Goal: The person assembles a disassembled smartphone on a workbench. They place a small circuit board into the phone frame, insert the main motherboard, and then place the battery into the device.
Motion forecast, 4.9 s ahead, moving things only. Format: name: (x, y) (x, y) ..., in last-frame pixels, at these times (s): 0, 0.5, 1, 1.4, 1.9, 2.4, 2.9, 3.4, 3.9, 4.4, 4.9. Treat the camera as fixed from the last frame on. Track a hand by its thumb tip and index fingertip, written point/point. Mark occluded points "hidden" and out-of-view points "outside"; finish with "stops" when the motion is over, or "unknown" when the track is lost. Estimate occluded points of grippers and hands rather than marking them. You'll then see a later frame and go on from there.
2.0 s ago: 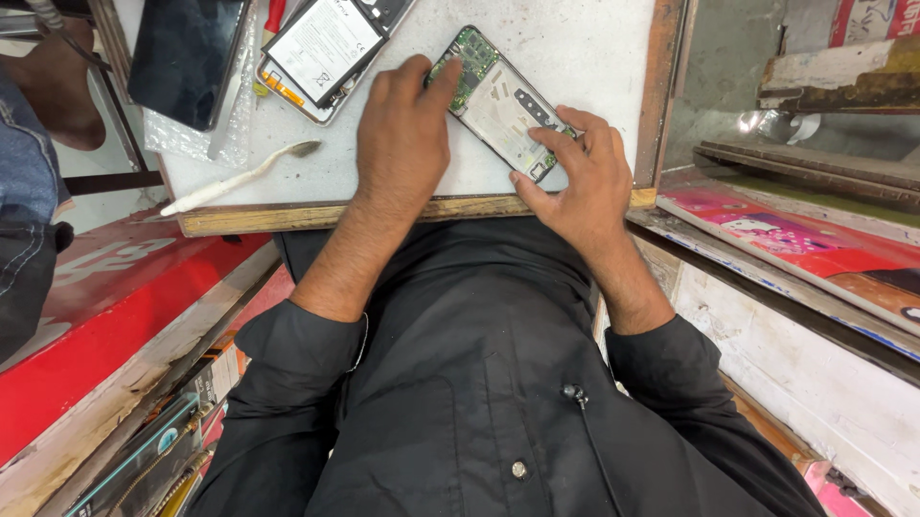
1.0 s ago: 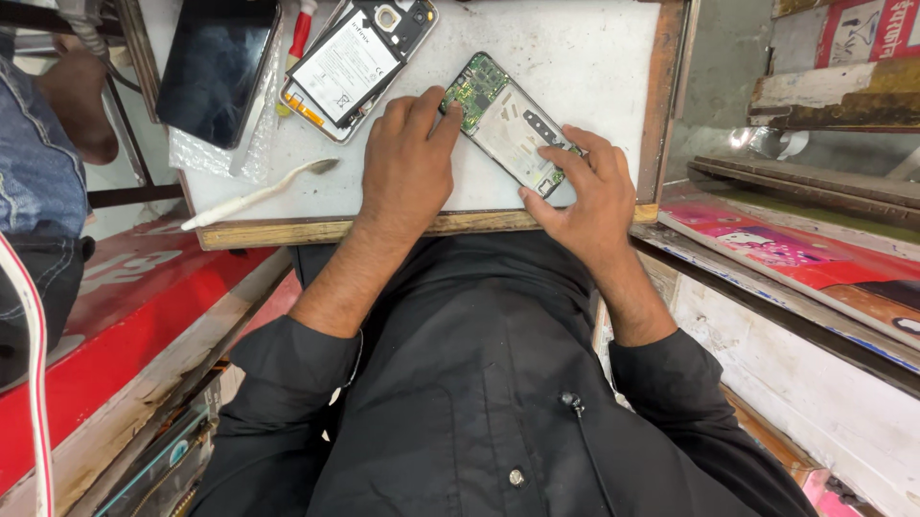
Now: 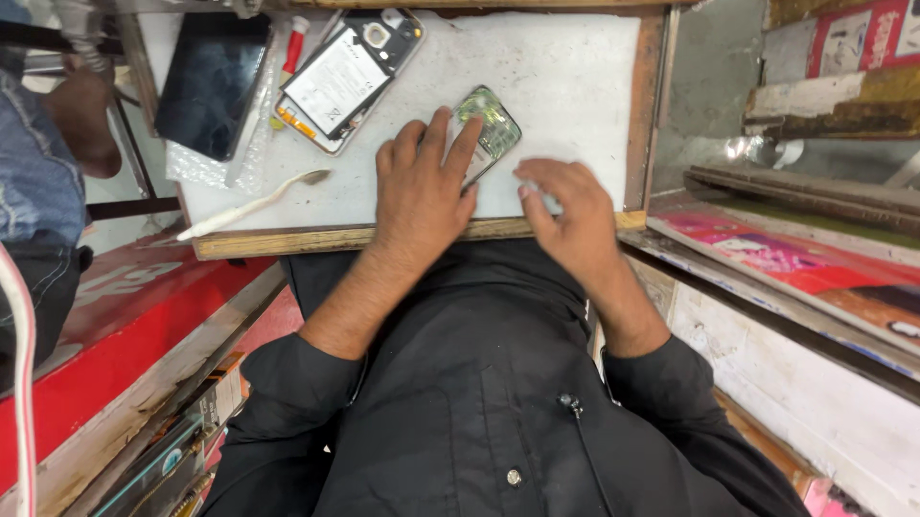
open smartphone frame: (457, 148) (444, 146) (433, 159) stops
green phone motherboard: (489, 121) (496, 141) (486, 167) stops
left hand: (474, 190)/(479, 118) (451, 185)/(485, 162) (437, 193)/(466, 176) (457, 209)/(469, 178) (467, 215)/(475, 173) (469, 217)/(476, 177) (466, 210)/(468, 171) (466, 202)/(467, 166) (462, 196)/(459, 161) stops
right hand: (526, 191)/(521, 174) (516, 194)/(508, 165) (506, 210)/(502, 173) (493, 199)/(494, 162) (486, 208)/(494, 158) (487, 209)/(493, 165) (501, 194)/(519, 147) (520, 181)/(519, 147) (497, 208)/(503, 171) (507, 205)/(497, 178) (599, 160)/(580, 109)

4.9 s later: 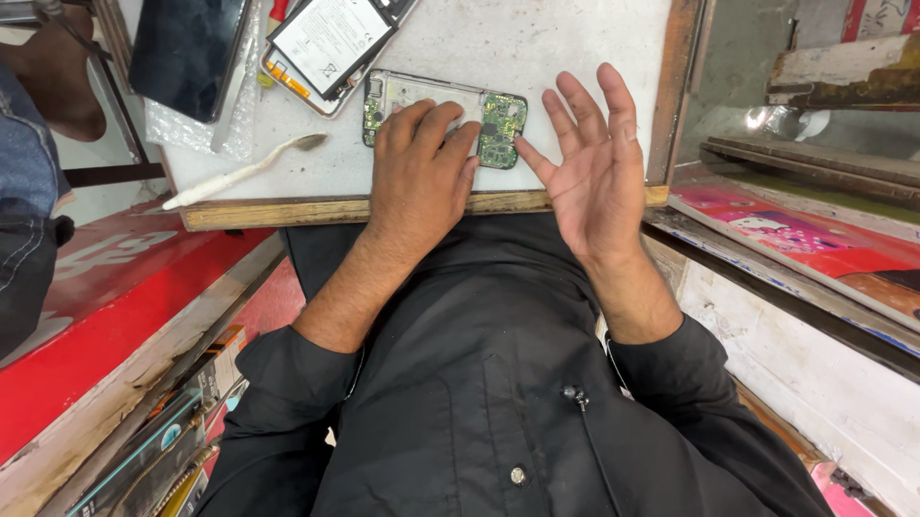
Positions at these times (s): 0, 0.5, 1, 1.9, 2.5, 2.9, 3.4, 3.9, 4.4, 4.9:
green phone motherboard: (500, 131) (503, 132) (504, 132) (500, 124) (499, 125) (506, 131) (509, 124) (588, 99) (558, 97) (537, 120)
left hand: (475, 163)/(475, 124) (478, 165)/(475, 126) (495, 174)/(487, 118) (514, 166)/(508, 104) (514, 164)/(510, 110) (485, 153)/(487, 115) (509, 170)/(510, 118) (482, 134)/(486, 113) (484, 130)/(493, 118) (491, 128)/(489, 120)
right hand: (625, 126)/(605, 68) (640, 120)/(601, 81) (632, 114)/(601, 78) outside (731, 484)/outside (712, 258)/(668, 255) (539, 134)/(514, 101) (602, 105)/(598, 97) (570, 115)/(573, 86) (559, 128)/(551, 99)

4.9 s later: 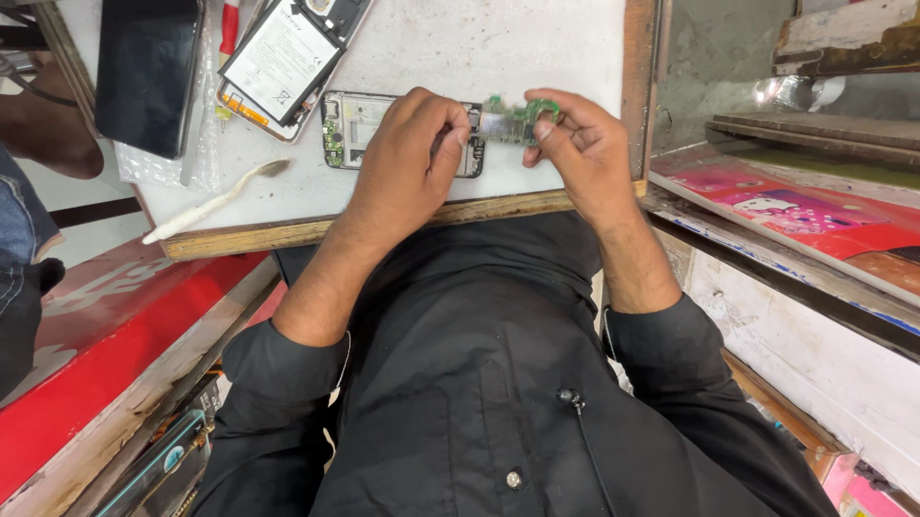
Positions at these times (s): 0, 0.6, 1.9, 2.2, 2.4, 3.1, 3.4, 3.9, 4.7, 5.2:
green phone motherboard: (515, 121) (483, 150) (488, 155) (489, 155) (490, 154) (490, 154) (490, 155) (492, 152) stops
left hand: (464, 133)/(461, 126) (494, 133)/(487, 133) (500, 133)/(499, 132) (499, 135)/(502, 129) (499, 133)/(503, 128) (500, 139)/(506, 127) (503, 137)/(504, 134) (501, 135)/(503, 126) (509, 134)/(504, 130) (494, 128)/(502, 117)
right hand: (537, 127)/(527, 98) (502, 154)/(491, 134) (514, 136)/(497, 142) (518, 134)/(500, 141) (519, 133)/(499, 140) (519, 135)/(499, 140) (517, 139)/(500, 138) (518, 141)/(499, 132) stops

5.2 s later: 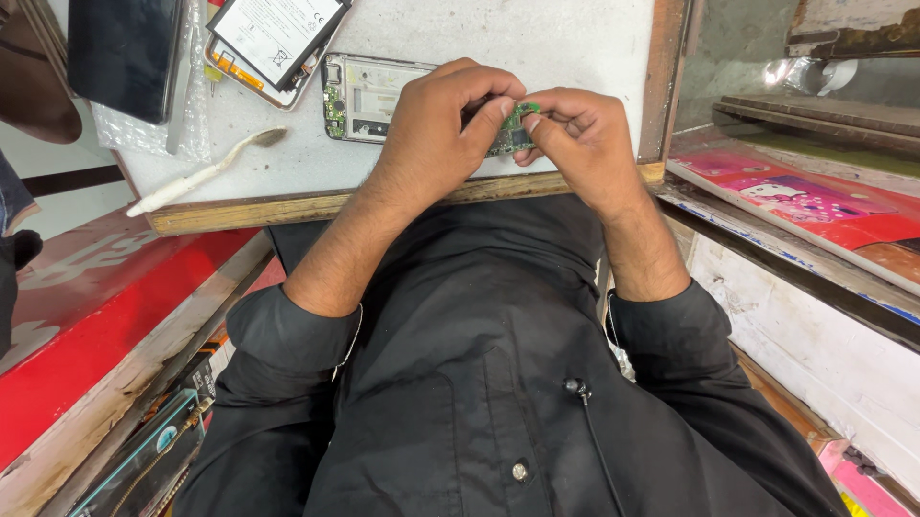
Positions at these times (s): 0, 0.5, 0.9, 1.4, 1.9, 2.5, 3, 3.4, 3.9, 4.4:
green phone motherboard: (505, 126) (517, 122) (507, 119) (508, 126) (513, 127) (506, 121) (506, 120) (510, 119) (511, 119) (487, 109)
left hand: (507, 105)/(516, 94) (518, 105)/(512, 85) (505, 102)/(507, 84) (506, 106)/(494, 97) (507, 98)/(501, 89) (516, 84)/(507, 76) (498, 107)/(502, 82) (504, 109)/(503, 84) (499, 118)/(506, 87) (479, 106)/(474, 68)
right hand: (530, 119)/(513, 107) (525, 111)/(505, 98) (526, 103)/(505, 97) (518, 114)/(500, 109) (523, 111)/(500, 103) (520, 110)/(499, 102) (517, 108)/(499, 98) (518, 107)/(498, 93) (518, 108)/(497, 93) (524, 107)/(505, 96)

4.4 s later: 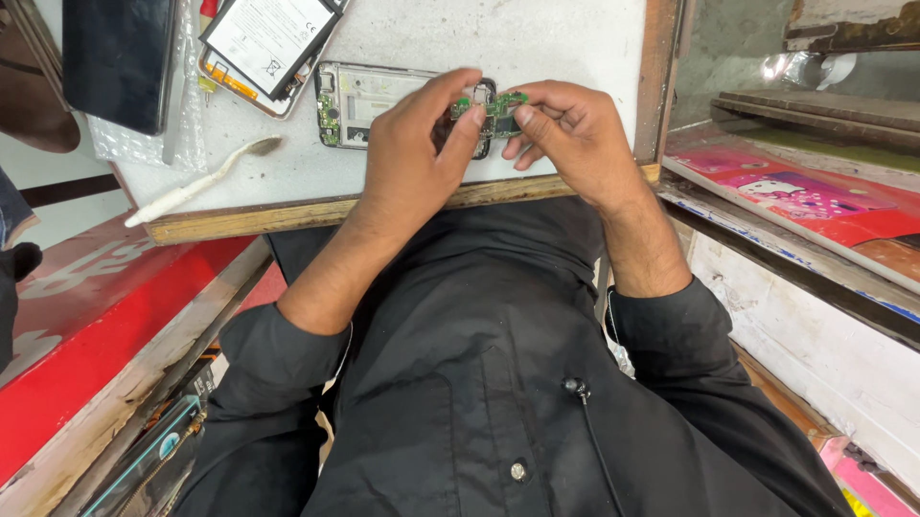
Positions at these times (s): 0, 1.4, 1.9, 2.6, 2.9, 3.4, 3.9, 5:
green phone motherboard: (486, 113) (506, 197) (469, 138) (464, 110) (476, 115) stops
left hand: (477, 112)/(472, 74) (497, 255)/(504, 189) (475, 199)/(465, 139) (463, 163)/(465, 101) (477, 164)/(483, 105) (477, 168)/(482, 107) (479, 169)/(482, 108) (479, 177)/(480, 112)
right hand: (523, 111)/(504, 100) (533, 168)/(516, 163) (493, 174)/(512, 78) (519, 139)/(545, 72) (550, 126)/(563, 64) (544, 134)/(527, 92) (538, 137)/(510, 115) (537, 136)/(511, 111)

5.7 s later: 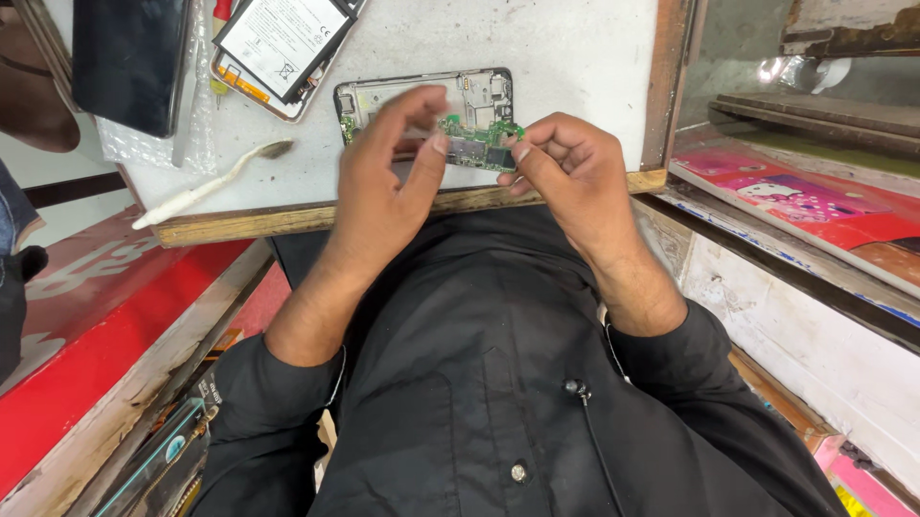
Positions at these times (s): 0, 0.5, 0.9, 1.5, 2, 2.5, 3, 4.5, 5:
green phone motherboard: (479, 144) (484, 159) (477, 126) (454, 122) (455, 118) (450, 117) (458, 121) (477, 145) (474, 165)
left hand: (451, 144)/(448, 97) (485, 141)/(493, 126) (461, 127)/(460, 112) (476, 130)/(484, 117) (484, 124)/(487, 108) (489, 134)/(357, 31) (486, 136)/(448, 60) (420, 127)/(475, 126) (415, 139)/(496, 154)
right hand: (519, 147)/(513, 146) (503, 157)/(500, 157) (513, 134)/(507, 126) (488, 145)/(490, 132) (488, 147)/(489, 131) (495, 156)/(497, 140) (500, 152)/(500, 144) (527, 137)/(514, 127) (528, 156)/(508, 142)

